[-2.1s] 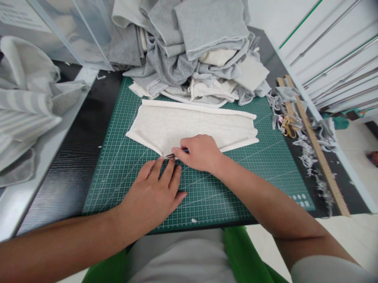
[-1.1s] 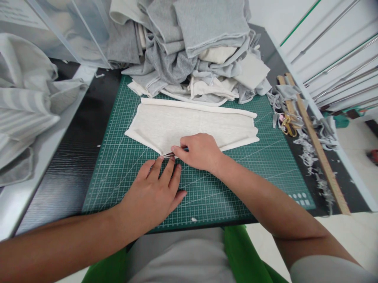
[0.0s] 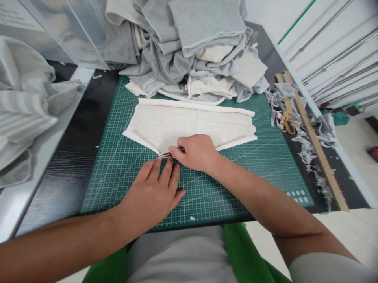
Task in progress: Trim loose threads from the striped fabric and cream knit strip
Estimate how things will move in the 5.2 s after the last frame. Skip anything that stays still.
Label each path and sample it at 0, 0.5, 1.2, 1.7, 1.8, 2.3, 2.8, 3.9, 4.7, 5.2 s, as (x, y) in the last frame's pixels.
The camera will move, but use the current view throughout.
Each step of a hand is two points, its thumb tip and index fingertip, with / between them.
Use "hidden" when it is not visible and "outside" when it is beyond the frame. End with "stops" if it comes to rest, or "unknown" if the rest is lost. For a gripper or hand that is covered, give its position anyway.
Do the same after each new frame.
blue-handled thread snips: (172, 153) (173, 153) (177, 151) (177, 153) (177, 149) (158, 147) (160, 144) (172, 151) (169, 155) (169, 156)
left hand: (182, 186)/(179, 165) (182, 187)/(179, 165) (182, 188)/(178, 166) (181, 188)/(179, 166) (182, 188)/(179, 166) (175, 180)/(171, 166) (175, 181)/(174, 164) (170, 194)/(171, 170) stops
right hand: (172, 147)/(181, 151) (171, 147)/(182, 151) (175, 146)/(185, 149) (173, 149)/(185, 155) (174, 145)/(185, 153) (157, 143)/(167, 151) (157, 139)/(166, 148) (172, 146)/(182, 156) (167, 151)/(177, 156) (168, 151)/(178, 156)

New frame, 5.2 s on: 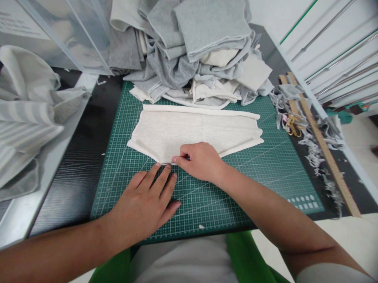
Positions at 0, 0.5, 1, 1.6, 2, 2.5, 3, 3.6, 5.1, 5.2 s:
left hand: (177, 199)/(176, 177) (177, 199)/(176, 176) (177, 200)/(177, 176) (177, 200)/(177, 175) (169, 191)/(169, 172) (167, 189)/(168, 172) (167, 191)/(169, 172) (165, 191)/(163, 173) (163, 184)/(160, 167) (163, 184)/(160, 167)

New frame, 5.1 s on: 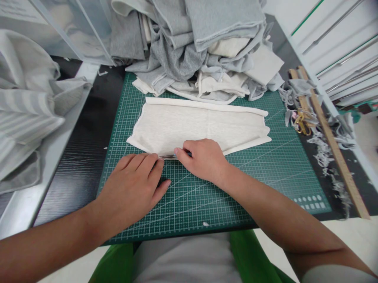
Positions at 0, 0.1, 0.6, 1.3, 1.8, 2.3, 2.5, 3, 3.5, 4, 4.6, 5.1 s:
blue-handled thread snips: (177, 154) (177, 154) (176, 155) (174, 155) (172, 155) (171, 154) (171, 154) (169, 155) (180, 151) (194, 142) (196, 144) (196, 136)
left hand: (167, 180)/(163, 163) (167, 180)/(164, 163) (166, 180)/(163, 163) (166, 181)/(163, 165) (166, 182)/(163, 164) (166, 181)/(163, 164) (166, 181)/(163, 165) (166, 181)/(161, 166) (167, 181)/(170, 163) (173, 183)/(182, 164) (174, 183)/(179, 162) (175, 184)/(180, 166)
right hand: (177, 149)/(187, 157) (177, 149)/(187, 157) (174, 151)/(186, 156) (173, 151)/(184, 156) (171, 151)/(183, 154) (170, 150)/(181, 152) (170, 150)/(181, 151) (168, 150)/(180, 151) (180, 147)/(191, 150) (192, 138)/(201, 142) (193, 140)/(202, 144) (193, 131)/(201, 139)

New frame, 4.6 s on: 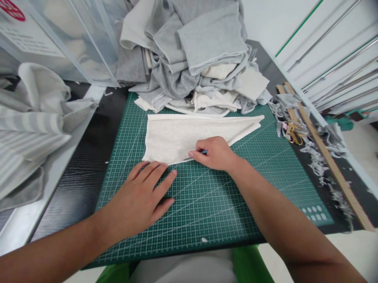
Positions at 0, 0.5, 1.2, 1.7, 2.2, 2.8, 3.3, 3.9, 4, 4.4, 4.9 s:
blue-handled thread snips: (193, 156) (193, 149) (183, 160) (182, 161) (179, 162) (178, 163) (175, 162) (174, 163) (174, 163) (171, 164) (171, 164)
left hand: (171, 196)/(176, 174) (173, 197)/(177, 179) (172, 197)/(175, 180) stops
right hand: (190, 153)/(199, 156) (190, 144)/(198, 151) (181, 154)/(191, 160) (179, 156)/(189, 160) (177, 158)/(187, 160) (175, 159)/(186, 160) (173, 158)/(185, 159) (171, 159)/(184, 158) (171, 158)/(184, 158) (170, 159)/(183, 159) (169, 159)/(181, 160)

